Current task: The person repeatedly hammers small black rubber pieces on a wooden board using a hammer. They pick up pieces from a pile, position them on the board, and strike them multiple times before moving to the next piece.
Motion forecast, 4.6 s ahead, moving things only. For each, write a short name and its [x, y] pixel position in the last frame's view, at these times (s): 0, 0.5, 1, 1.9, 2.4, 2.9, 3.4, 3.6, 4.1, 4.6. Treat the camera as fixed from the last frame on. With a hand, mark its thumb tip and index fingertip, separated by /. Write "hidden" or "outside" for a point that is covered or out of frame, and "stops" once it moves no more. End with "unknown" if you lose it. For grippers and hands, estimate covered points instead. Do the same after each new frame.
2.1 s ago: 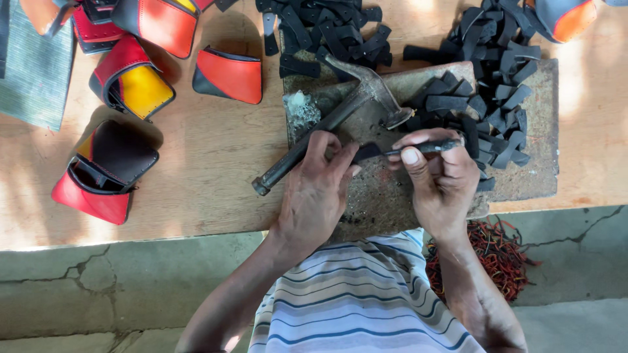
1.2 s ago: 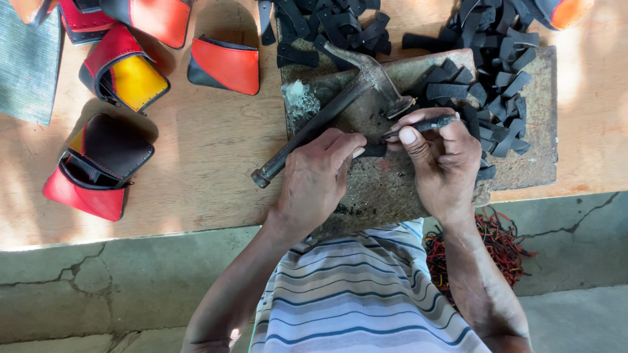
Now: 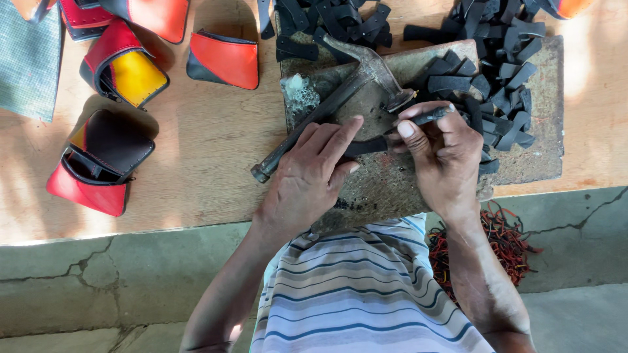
metal claw hammer: [336, 99] [336, 99] [336, 99] [336, 99] [335, 104] [330, 100] [291, 166] [316, 160] [221, 108] [307, 55]
dark metal hole punch: [420, 120] [382, 136] [374, 141] [374, 139] [371, 144] [369, 148] [369, 147] [369, 146] [369, 145] [373, 139]
small black rubber strip: [366, 147] [355, 150] [348, 151] stops
left hand: [353, 167]/[359, 116] [349, 162]/[351, 106] [342, 195]/[347, 183] [293, 149]/[288, 140] [318, 136]/[281, 128] [315, 135]/[304, 128] [271, 193]/[264, 139] [273, 188]/[278, 141] [249, 193]/[262, 144] [284, 107]/[274, 76]
right hand: [402, 124]/[406, 118] [362, 145]/[363, 134] [366, 148]/[362, 142] [363, 145]/[365, 143] [355, 146]/[363, 135] [358, 157]/[356, 148] [358, 155]/[350, 145] [358, 157]/[351, 148] [370, 155]/[364, 153] [357, 153]/[357, 146]

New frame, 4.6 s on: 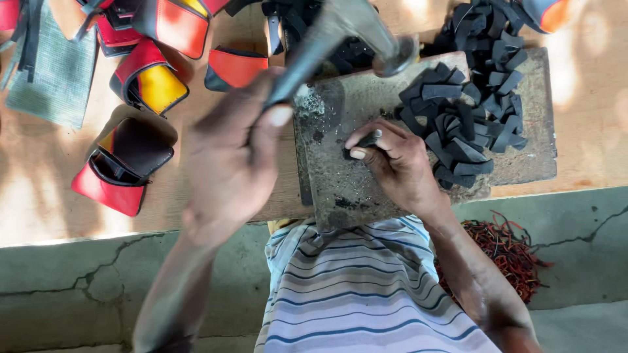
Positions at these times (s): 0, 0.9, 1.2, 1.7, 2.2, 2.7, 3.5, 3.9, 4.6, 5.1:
metal claw hammer: [304, 61] [334, 104] [334, 104] [334, 109] [291, 108] [287, 127] [257, 80] [265, 67] [331, 102] [331, 102]
dark metal hole punch: [368, 139] [386, 125] [375, 137] [366, 144] [364, 146] [364, 145] [363, 142] [364, 142] [408, 125] [414, 119]
small black rubber strip: [348, 154] [359, 152] [352, 152] [346, 155] hidden hidden hidden hidden [363, 144] [362, 132]
left hand: [286, 105]/[276, 78] [346, 166]/[347, 142] [346, 167]/[346, 144] [308, 143]/[281, 111] [244, 149]/[231, 111] [233, 149]/[223, 126] [183, 126]/[188, 96] [226, 121]/[225, 77] [368, 160]/[358, 128] [367, 141]/[374, 130]
right hand: [355, 153]/[354, 145] [365, 137]/[363, 133] [357, 146]/[357, 139] [362, 153]/[351, 146] [370, 159]/[353, 149] [372, 163]/[356, 154] [366, 157]/[356, 148] [366, 157]/[356, 151] [389, 134]/[383, 125] [399, 122]/[396, 120]

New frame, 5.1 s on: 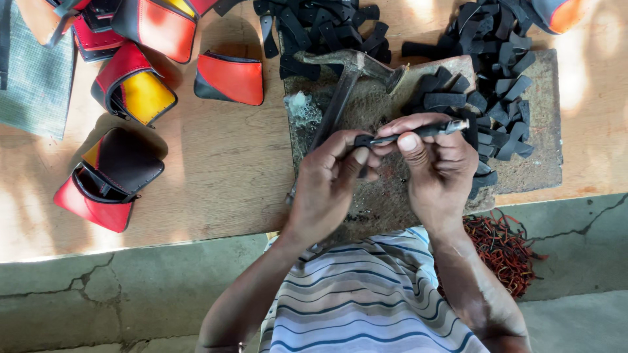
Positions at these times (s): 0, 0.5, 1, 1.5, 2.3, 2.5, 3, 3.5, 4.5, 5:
metal claw hammer: [334, 111] [334, 111] [334, 111] [334, 111] [335, 121] [335, 121] [332, 116] [343, 165] [338, 109] [336, 111]
dark metal hole punch: [420, 132] [432, 135] [403, 153] [390, 161] [389, 146] [395, 150] [389, 158] [392, 156] [397, 151] [387, 151]
small black rubber strip: [364, 143] [368, 161] [367, 166] [364, 168] [359, 167] [359, 167] [349, 168] [349, 168] [356, 166] [349, 166]
left hand: [370, 153]/[376, 142] [360, 162]/[368, 153] [359, 160]/[358, 155] [358, 161]/[357, 155] [346, 166]/[301, 129] [348, 165]/[299, 123] [320, 143]/[296, 129] [307, 185]/[320, 130] [342, 165]/[318, 123] [340, 162]/[316, 120]
right hand: [404, 136]/[400, 132] [413, 140]/[409, 130] [382, 162]/[381, 154] [379, 170]/[375, 158] [373, 159]/[374, 153] [376, 159]/[374, 155] [371, 168]/[373, 160] [380, 166]/[371, 165] [381, 164]/[382, 157] [365, 165]/[364, 156]

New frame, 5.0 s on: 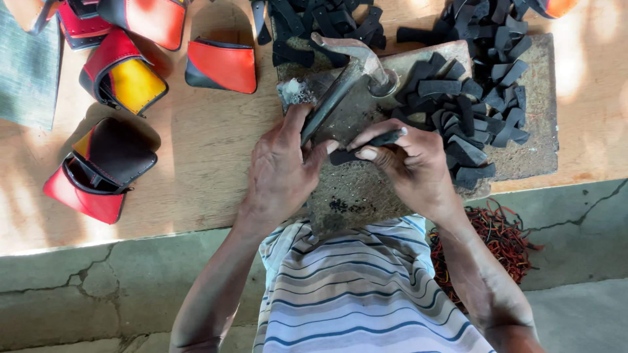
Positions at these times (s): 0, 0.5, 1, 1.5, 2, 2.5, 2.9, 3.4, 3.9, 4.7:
metal claw hammer: [332, 100] [332, 103] [285, 93] [281, 93] [264, 107] [300, 160] [312, 174] [298, 145] [221, 69] [330, 100]
dark metal hole punch: [383, 139] [378, 134] [369, 138] [364, 140] [356, 143] [357, 147] [358, 150] [358, 153] [356, 155] [377, 137]
left hand: [336, 152]/[312, 109] [334, 164]/[313, 113] [283, 158]/[277, 114] [277, 154]/[268, 113] [257, 146]/[247, 111] [242, 192]/[283, 142] [216, 203]/[209, 192] [206, 192]/[254, 136] [214, 142]/[183, 66] [347, 163]/[342, 144]
right hand: [361, 154]/[360, 145] [354, 144]/[354, 136] [348, 148]/[344, 141] [348, 148]/[344, 142] [369, 157]/[344, 148] [346, 158]/[338, 152] [356, 161]/[343, 158] [359, 166]/[351, 157] [356, 166]/[349, 162] [361, 148]/[356, 142]

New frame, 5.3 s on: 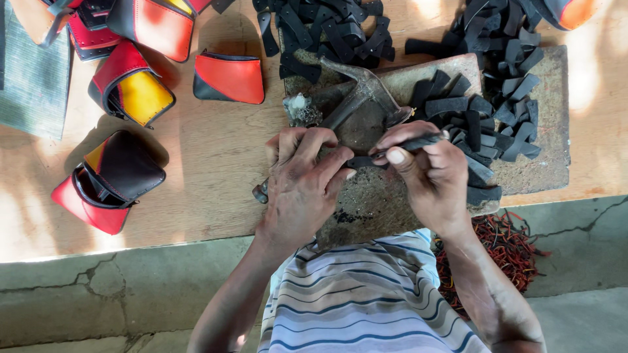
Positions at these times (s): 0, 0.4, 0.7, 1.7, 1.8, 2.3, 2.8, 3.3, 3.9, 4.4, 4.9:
dark metal hole punch: [412, 144] [415, 163] [403, 159] [335, 110] [337, 110] [443, 75] [471, 98] [407, 145] [389, 149] [384, 146] [388, 150]
small black rubber strip: [365, 162] [352, 70] hidden hidden hidden hidden hidden hidden hidden hidden hidden
small black rubber strip: hidden hidden hidden hidden hidden [410, 139] [404, 144] [368, 154] [357, 161] stops
left hand: [352, 176]/[349, 157] [334, 98]/[319, 53] [318, 64]/[328, 26] unknown
right hand: [391, 152]/[388, 147] [395, 170]/[392, 161] [381, 167]/[385, 154] [321, 112]/[335, 99] [325, 112]/[331, 97] [413, 76]/[432, 65] [450, 98]/[465, 86] [388, 151]/[398, 137] [370, 159]/[373, 149] stops

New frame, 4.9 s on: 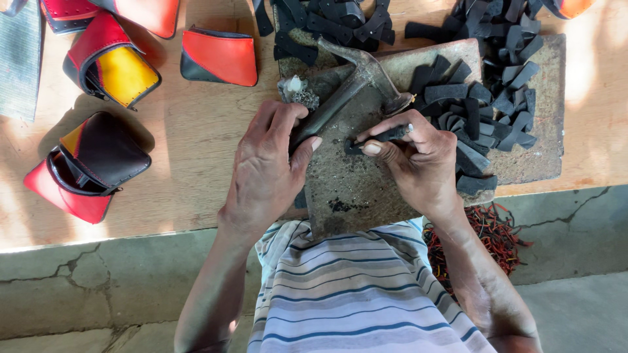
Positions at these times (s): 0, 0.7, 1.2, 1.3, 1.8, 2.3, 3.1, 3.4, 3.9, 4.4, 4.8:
metal claw hammer: [336, 100] [336, 100] [333, 98] [321, 98] [295, 114] [300, 124] [306, 130] [316, 137] [233, 48] [334, 161] [333, 78]
dark metal hole punch: [388, 135] [376, 140] [375, 140] [378, 138] [375, 139] [382, 133] [375, 139] [373, 141] [374, 142] [382, 136] [389, 130]
left hand: [318, 142]/[304, 115] [323, 134]/[294, 112] [319, 133]/[294, 113] [307, 132]/[286, 126] [275, 144]/[262, 107] [279, 153]/[271, 105] [284, 159]/[279, 112] [279, 166]/[280, 110] [232, 166]/[267, 109] [238, 152]/[295, 105] [314, 102]/[315, 62]
right hand: [367, 142]/[375, 133] [383, 150]/[366, 136] [379, 149]/[364, 137] [379, 146]/[365, 139] [373, 148]/[365, 144] [376, 142]/[363, 139] [366, 144]/[360, 137] [372, 150]/[360, 139] [373, 150]/[367, 148] [379, 151]/[359, 140] [372, 142]/[368, 135]

